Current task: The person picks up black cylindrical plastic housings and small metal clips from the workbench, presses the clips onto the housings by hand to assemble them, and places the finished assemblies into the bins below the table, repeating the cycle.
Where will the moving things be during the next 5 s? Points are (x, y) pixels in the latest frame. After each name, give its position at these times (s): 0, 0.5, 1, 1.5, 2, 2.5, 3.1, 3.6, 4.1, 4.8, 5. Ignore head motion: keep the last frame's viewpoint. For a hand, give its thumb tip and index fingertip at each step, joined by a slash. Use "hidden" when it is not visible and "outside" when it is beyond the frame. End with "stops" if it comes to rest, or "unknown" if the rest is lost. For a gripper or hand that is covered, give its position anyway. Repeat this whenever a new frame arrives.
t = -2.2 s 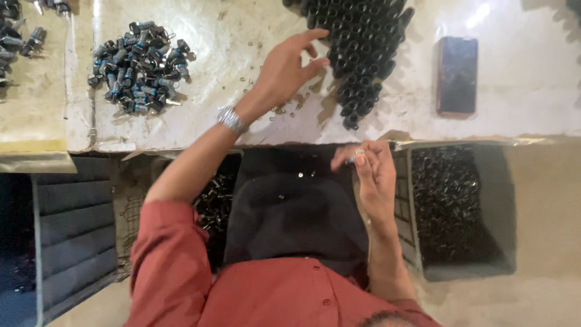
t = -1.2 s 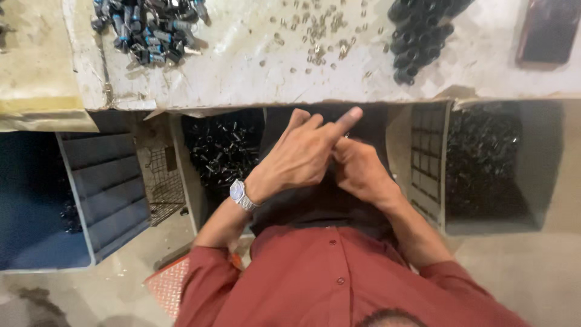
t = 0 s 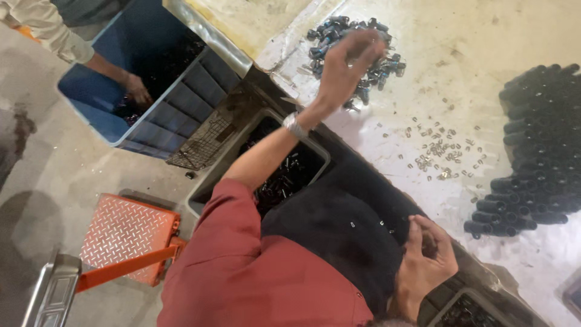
grey and blue lock cylinder with key: hidden (418, 211) (421, 248) (472, 287) (426, 245) (375, 229) hidden hidden hidden hidden hidden
black cylindrical housing: hidden hidden hidden (513, 188) (424, 230) (367, 221) hidden hidden hidden hidden hidden
grey and blue lock cylinder with key: hidden hidden hidden (356, 107) (356, 107) (356, 107) (352, 110) (383, 152) (404, 207) (445, 242) (470, 278)
left hand: (379, 47)/(383, 36) (407, 206)/(415, 206) (410, 238)/(408, 234) (509, 194)/(518, 180) (417, 235)/(431, 220) (362, 207)/(383, 194) (341, 104)/(355, 94) (376, 161)/(382, 145) (392, 215)/(395, 204) (415, 255)/(436, 233) (470, 217)/(480, 202)
right hand: (412, 224)/(416, 220) (426, 214)/(430, 214) (424, 248)/(424, 243) (464, 294)/(478, 283) (432, 257)/(436, 255) (379, 229)/(378, 222) (418, 233)/(426, 235) (415, 213)/(423, 213) (411, 213)/(416, 214) (456, 245)/(450, 240) (481, 283)/(476, 274)

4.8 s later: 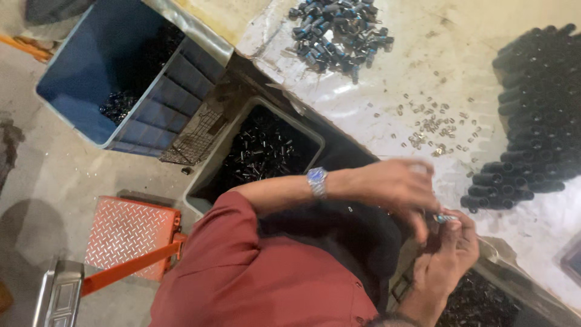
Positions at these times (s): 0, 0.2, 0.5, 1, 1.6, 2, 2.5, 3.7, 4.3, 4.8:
grey and blue lock cylinder with key: (443, 218) (470, 251) (467, 245) (469, 249) (396, 211) (391, 208) (387, 203) hidden hidden hidden
black cylindrical housing: hidden hidden (480, 180) (470, 192) (385, 197) (384, 195) hidden hidden hidden hidden
grey and blue lock cylinder with key: hidden hidden hidden hidden hidden hidden hidden (367, 68) (413, 166) (410, 191)
left hand: (413, 233)/(433, 210) (467, 190)/(477, 174) (478, 194)/(484, 177) (463, 198)/(479, 183) (382, 203)/(400, 192) (382, 201)/(397, 176) (373, 198)/(405, 187) (372, 76)/(374, 59) (410, 164)/(420, 161) (402, 196)/(399, 192)
right hand: (454, 220)/(448, 215) (482, 256)/(476, 247) (463, 252)/(472, 237) (464, 260)/(472, 247) (395, 225)/(405, 220) (387, 224)/(402, 226) (387, 228)/(392, 214) (405, 194)/(411, 190) (421, 174)/(426, 172) (414, 193)/(422, 185)

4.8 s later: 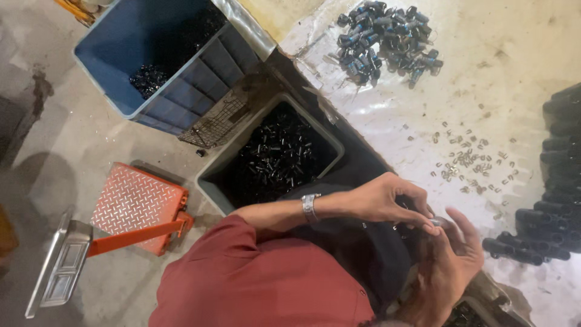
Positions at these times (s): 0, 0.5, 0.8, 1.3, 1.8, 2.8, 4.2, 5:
grey and blue lock cylinder with key: (434, 223) (432, 219) (432, 226) (443, 230) (497, 279) (476, 298) (403, 238) hidden
black cylindrical housing: (495, 246) (495, 246) (495, 246) (495, 246) (495, 246) (509, 263) (399, 228) hidden
left hand: (426, 228)/(423, 222) (415, 220)/(424, 209) (413, 223)/(424, 215) (420, 231)/(436, 220) (448, 209)/(448, 208) (497, 268)/(515, 252) (392, 233)/(427, 214) (400, 157)/(415, 148)
right hand: (437, 226)/(447, 219) (439, 222)/(439, 217) (409, 221)/(426, 206) (433, 228)/(441, 219) (487, 280)/(478, 270) (474, 312)/(493, 291) (403, 239)/(418, 236) (406, 209)/(437, 191)

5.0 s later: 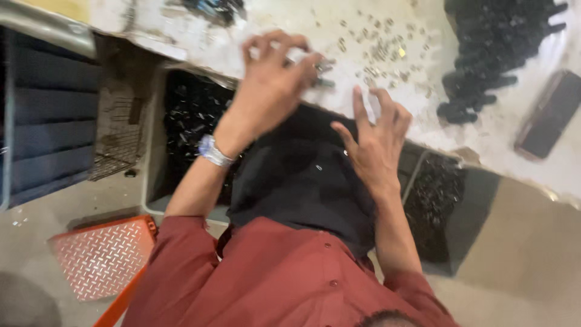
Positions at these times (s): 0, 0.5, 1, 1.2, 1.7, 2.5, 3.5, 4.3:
grey and blue lock cylinder with key: (318, 69) (338, 72) (380, 123) (396, 136) (440, 175) (430, 155) hidden hidden
left hand: (307, 79)/(316, 62) (342, 87)/(340, 64) (364, 129)/(373, 119) (365, 136)/(375, 127) (376, 82)/(383, 83) outside (364, 153)/(407, 129) (246, 124)/(263, 113)
right hand: (340, 125)/(357, 93) (383, 131)/(389, 127) (383, 122)/(388, 125) (386, 125)/(392, 123) (448, 186)/(438, 165) (439, 165)/(440, 143) (381, 149)/(389, 140) (369, 109)/(394, 83)

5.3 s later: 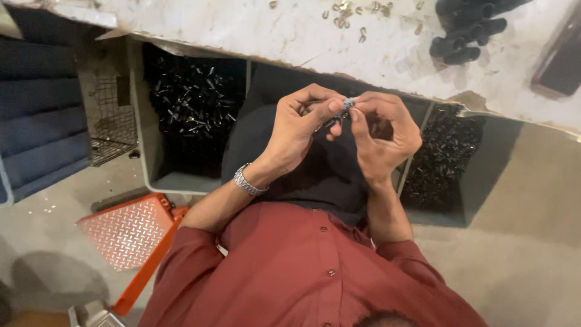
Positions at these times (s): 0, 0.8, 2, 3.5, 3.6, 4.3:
grey and blue lock cylinder with key: (345, 105) (406, 135) hidden hidden hidden hidden
grey and blue lock cylinder with key: hidden hidden hidden (340, 82) (342, 80) (423, 116)
left hand: (335, 105)/(341, 102) outside (204, 93)/(230, 82) (327, 85)/(339, 82) (330, 91)/(338, 83) outside
right hand: (354, 108)/(362, 105) (417, 132)/(410, 123) (340, 76)/(365, 38) (350, 81)/(355, 82) (351, 84)/(355, 82) (434, 111)/(428, 95)

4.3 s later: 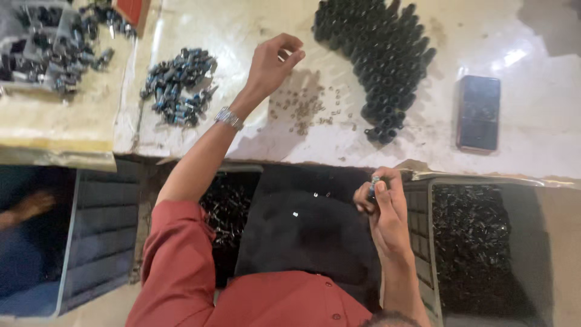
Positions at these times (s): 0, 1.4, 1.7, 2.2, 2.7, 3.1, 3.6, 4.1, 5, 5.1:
grey and blue lock cylinder with key: (373, 185) (309, 217) hidden hidden hidden hidden hidden hidden hidden hidden
grey and blue lock cylinder with key: hidden hidden hidden (227, 114) (256, 138) (303, 192) (320, 200) (362, 182) (345, 178) (344, 183)
left hand: (303, 54)/(302, 46) (281, 211)/(284, 175) (213, 204)/(222, 189) (220, 129)/(229, 113) (263, 145)/(260, 136) (296, 196)/(299, 195) (304, 170)/(308, 171) (313, 64)/(312, 47) (325, 179)/(328, 146) (324, 184)/(324, 151)
right hand: (377, 180)/(372, 171) (306, 216)/(308, 198) (339, 185)/(339, 165) (336, 194)/(334, 188) (314, 188)/(317, 184) (309, 194)/(313, 189) (326, 205)/(326, 199) (356, 189)/(364, 181) (350, 188)/(358, 187) (347, 189)/(355, 188)

